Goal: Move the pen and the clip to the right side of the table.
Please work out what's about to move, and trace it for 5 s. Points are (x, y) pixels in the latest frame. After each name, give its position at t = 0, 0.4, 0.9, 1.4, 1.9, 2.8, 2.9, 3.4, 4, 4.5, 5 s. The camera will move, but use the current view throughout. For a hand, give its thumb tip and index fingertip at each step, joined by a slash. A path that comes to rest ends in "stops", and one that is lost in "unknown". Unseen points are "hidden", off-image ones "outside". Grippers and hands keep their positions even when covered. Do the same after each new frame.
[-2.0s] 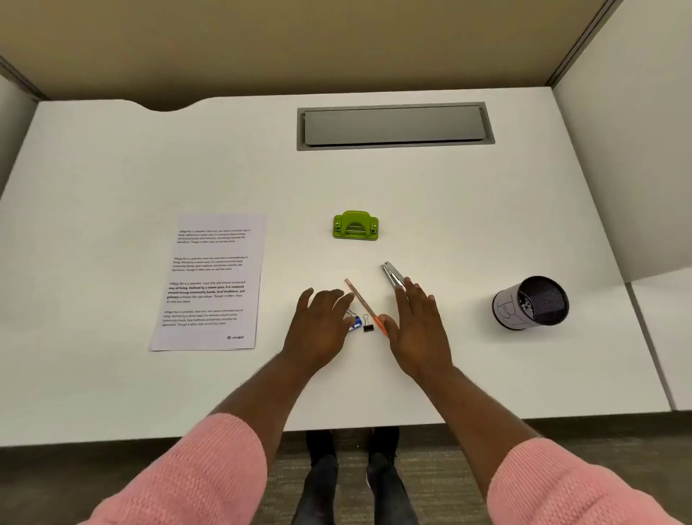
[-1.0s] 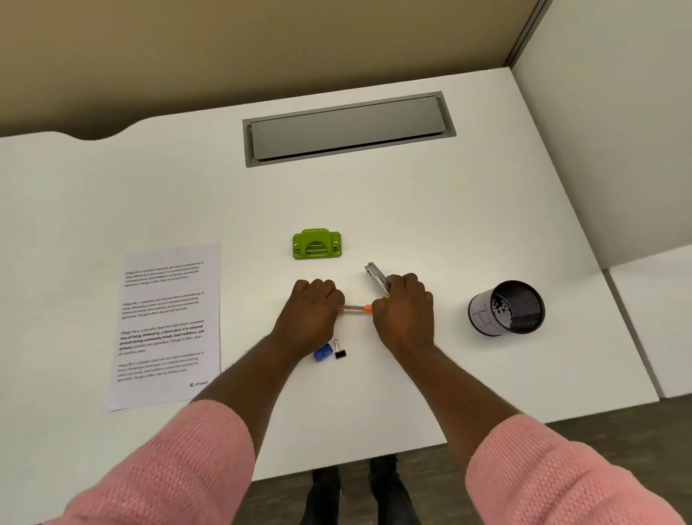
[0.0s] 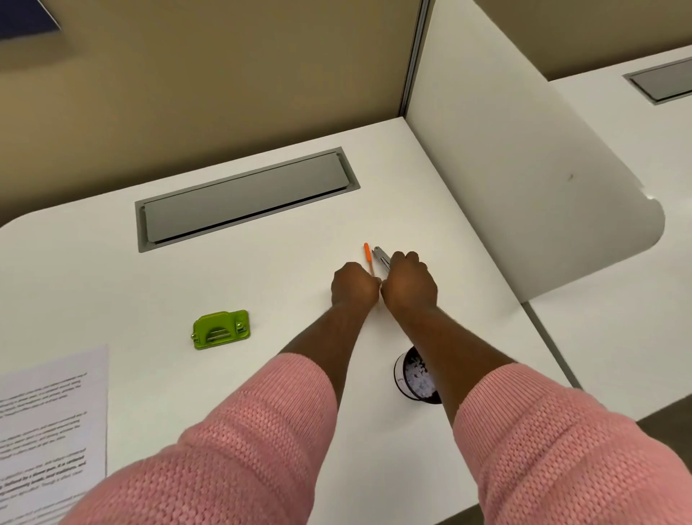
black binder clip: hidden hidden hidden hidden (220, 445) (243, 406) (253, 392) (338, 297) (381, 271) (374, 271) (374, 271)
black binder clip: (253, 456) (253, 456) (253, 456) (253, 456) (260, 443) (273, 418) (281, 399) (364, 294) hidden hidden (402, 289)
left hand: (376, 287)/(368, 288) (375, 286)/(385, 279) (334, 320)/(327, 298) (251, 411)/(231, 372) (195, 464)/(203, 429) (239, 412)/(235, 402) (255, 393)/(250, 384) (344, 301)/(333, 297) (384, 279)/(379, 273) (362, 307)/(347, 287) (280, 375)/(250, 331)
right hand: (393, 280)/(397, 268) (403, 280)/(400, 272) (355, 316)/(364, 292) (274, 404)/(299, 360) (251, 459)/(254, 427) (283, 431)/(276, 418) (295, 406)/(287, 392) (375, 301)/(365, 286) (407, 275)/(402, 268) (396, 291)/(392, 276) (321, 353)/(336, 314)

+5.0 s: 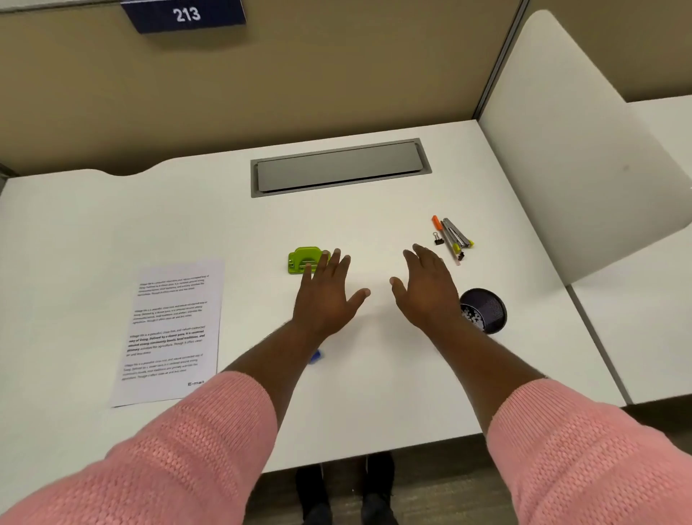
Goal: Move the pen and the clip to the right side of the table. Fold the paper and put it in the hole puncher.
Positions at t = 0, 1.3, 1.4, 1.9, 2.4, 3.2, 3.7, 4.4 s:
small blue sharpener: (316, 356) (316, 355) (320, 349) (372, 294) (425, 250) (436, 251) stops
left hand: (365, 288)/(343, 256) (300, 356)/(291, 322) (303, 352)/(297, 321) (363, 313)/(359, 284) (418, 289)/(411, 257) (419, 288)/(411, 256) (385, 282)/(371, 246) (303, 320)/(276, 281)
right hand: (396, 280)/(410, 255) (323, 362)/(322, 347) (328, 358)/(325, 344) (380, 297)/(381, 289) (432, 255)/(434, 251) (430, 249)/(445, 235) (397, 257)/(414, 229) (320, 312)/(340, 268)

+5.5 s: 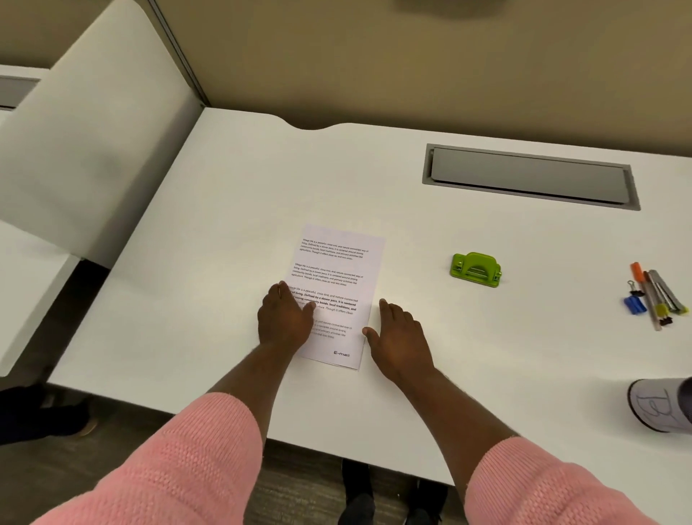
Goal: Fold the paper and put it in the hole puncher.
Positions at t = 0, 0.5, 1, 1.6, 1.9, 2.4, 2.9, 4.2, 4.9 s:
printed white paper: (330, 296) (335, 300) (356, 319) (377, 346) (378, 347) (378, 346) (375, 346) (387, 348) (412, 354)
left hand: (310, 301)/(279, 284) (308, 305)/(289, 296) (326, 314)/(311, 291) (353, 324)/(357, 295) (354, 324)/(359, 296) (355, 324)/(359, 295) (354, 324)/(359, 296) (357, 325)/(357, 291) (348, 326)/(337, 325)
right hand: (367, 328)/(384, 302) (358, 332)/(369, 307) (389, 312)/(402, 290) (436, 324)/(452, 314) (437, 322)/(449, 312) (425, 319)/(441, 311) (425, 320)/(440, 308) (443, 336)/(447, 335) (479, 357)/(483, 352)

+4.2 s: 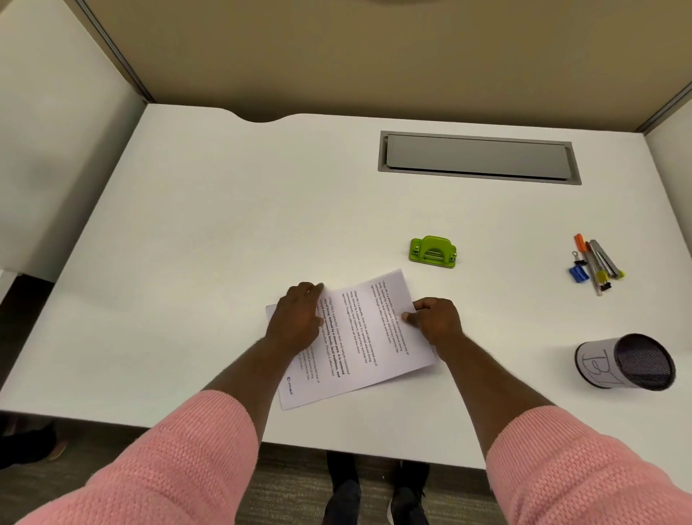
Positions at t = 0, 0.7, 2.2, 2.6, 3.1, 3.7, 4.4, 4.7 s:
printed white paper: (353, 337) (380, 342) (423, 306) (424, 305) (431, 302) (433, 299) stops
left hand: (320, 317)/(318, 283) (311, 319)/(301, 319) (359, 264)/(356, 267) (360, 265)/(358, 269) (382, 255)/(364, 239) (423, 263)/(423, 231) (421, 262)/(425, 245) (430, 264)/(425, 248)
right hand: (404, 319)/(408, 318) (439, 337)/(443, 332) (484, 307)/(488, 312) (484, 303)/(487, 307) (485, 299)/(488, 301) (487, 296)/(490, 305) (496, 283)/(498, 287) (499, 281)/(499, 284)

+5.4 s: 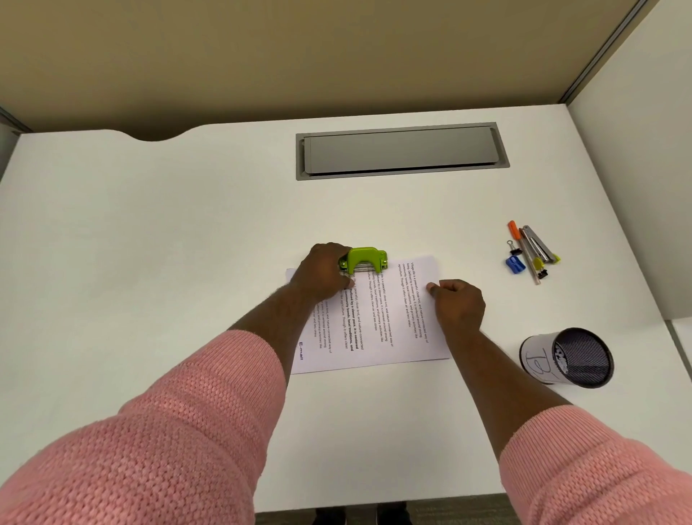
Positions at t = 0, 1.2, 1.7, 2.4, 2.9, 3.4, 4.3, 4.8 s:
printed white paper: (370, 314) (361, 316) (363, 313) (363, 313) (364, 313) (368, 312) (371, 334) (365, 372)
left hand: (352, 285)/(351, 256) (336, 305)/(315, 271) (336, 303)/(315, 270) (337, 306)/(316, 271) (337, 305)/(315, 270) (339, 288)/(319, 257) (349, 294)/(334, 286) (369, 316)/(362, 309)
right hand: (431, 285)/(435, 289) (352, 218)/(360, 208) (338, 218)/(349, 204) (339, 218)/(352, 198) (342, 217)/(353, 196) (388, 235)/(387, 218) (391, 300)/(393, 256) (383, 329)/(383, 283)

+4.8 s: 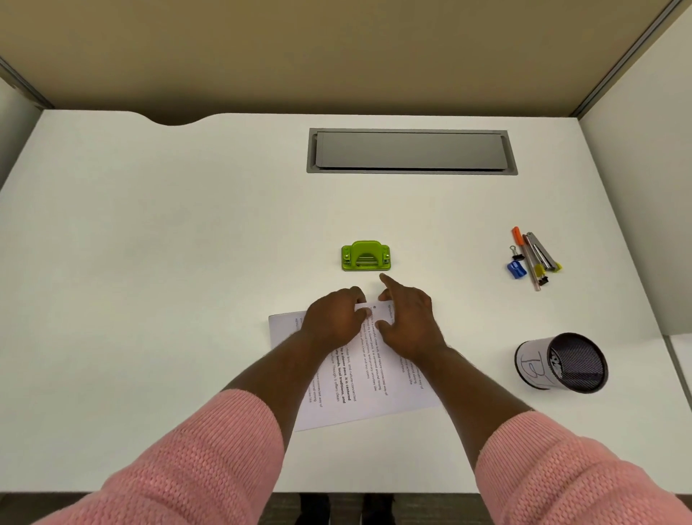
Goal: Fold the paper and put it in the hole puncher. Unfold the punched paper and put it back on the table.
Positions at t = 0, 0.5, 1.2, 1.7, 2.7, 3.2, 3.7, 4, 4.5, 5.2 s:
printed white paper: (360, 363) (328, 376) (327, 355) (330, 337) (361, 314) (365, 304) (371, 311) (373, 307) (379, 292) (274, 260)
left hand: (368, 308)/(361, 301) (323, 319)/(322, 322) (290, 316)/(289, 318) (283, 307)/(284, 306) (302, 337)/(311, 317) (307, 329)/(315, 308) (312, 330)/(317, 307) (316, 326)/(319, 306) (309, 324)/(324, 314) (216, 297)/(225, 289)
right hand: (381, 322)/(384, 277) (394, 332)/(416, 291) (388, 333)/(414, 315) (374, 338)/(374, 334) (409, 332)/(408, 322) (416, 327)/(414, 316) (419, 331)/(422, 309) (421, 323)/(420, 312) (426, 330)/(419, 321) (334, 281)/(326, 279)

